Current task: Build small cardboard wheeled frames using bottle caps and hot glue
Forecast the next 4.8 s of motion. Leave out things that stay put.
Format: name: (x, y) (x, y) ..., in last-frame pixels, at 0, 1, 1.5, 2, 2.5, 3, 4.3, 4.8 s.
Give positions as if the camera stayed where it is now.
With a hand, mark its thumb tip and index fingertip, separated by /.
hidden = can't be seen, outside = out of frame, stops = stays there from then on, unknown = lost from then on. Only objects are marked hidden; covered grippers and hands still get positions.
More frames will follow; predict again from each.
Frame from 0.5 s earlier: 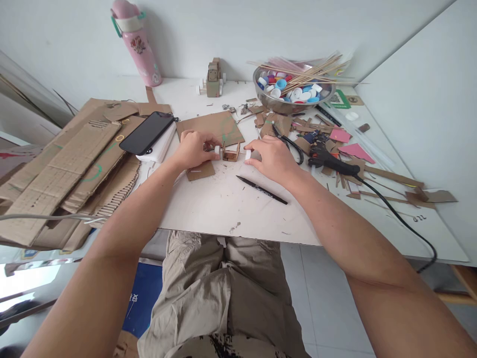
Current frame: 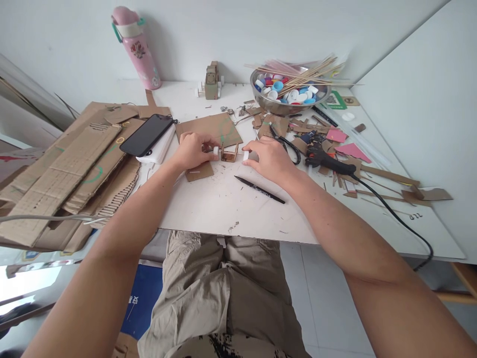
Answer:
left hand: (215, 158)/(217, 149) (219, 160)/(223, 147) (220, 161)/(225, 148) (217, 163)/(222, 146) (215, 161)/(218, 151) (216, 160)/(214, 151) (218, 158)/(219, 145) (202, 123)/(208, 136)
right hand: (240, 162)/(236, 154) (239, 162)/(235, 152) (241, 161)/(238, 153) (242, 160)/(238, 152) (240, 161)/(237, 153) (241, 160)/(237, 152) (242, 160)/(240, 141) unknown

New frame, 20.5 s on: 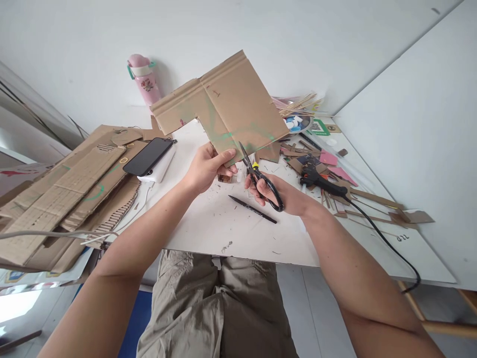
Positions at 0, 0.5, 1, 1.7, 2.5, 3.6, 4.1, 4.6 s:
notched cardboard sheet with green marks: (224, 106) (224, 109) (220, 101) (218, 109) (218, 106) (225, 115) stops
left hand: (243, 151)/(229, 156) (245, 153)/(229, 156) (244, 150)/(229, 157) (240, 140)/(227, 167) (244, 144)/(231, 171) (238, 142)/(226, 164) (243, 148)/(233, 168) (242, 139)/(232, 162)
right hand: (254, 178)/(247, 189) (247, 178)/(248, 189) (237, 175)/(256, 188) (239, 178)/(253, 191) (235, 179)/(245, 192) (234, 179)/(258, 191) (245, 179)/(247, 192) (245, 183)/(255, 193)

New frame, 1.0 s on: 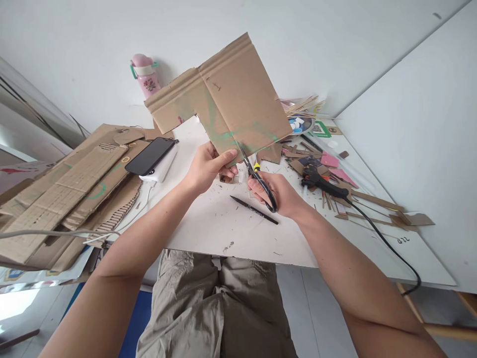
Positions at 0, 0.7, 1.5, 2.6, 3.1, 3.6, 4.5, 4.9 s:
notched cardboard sheet with green marks: (224, 101) (222, 110) (222, 107) (228, 116) (234, 120) (232, 117) (229, 124) (230, 125)
left hand: (247, 151)/(232, 158) (243, 141)/(230, 167) (248, 145)/(233, 172) (241, 142)/(228, 164) (246, 149)/(236, 169) (245, 140)/(234, 162) (247, 139)/(227, 170) (250, 141)/(226, 174)
right hand: (240, 175)/(259, 189) (243, 179)/(255, 192) (238, 179)/(247, 192) (237, 180)/(260, 191) (248, 180)/(249, 193) (249, 183)/(257, 194) unknown

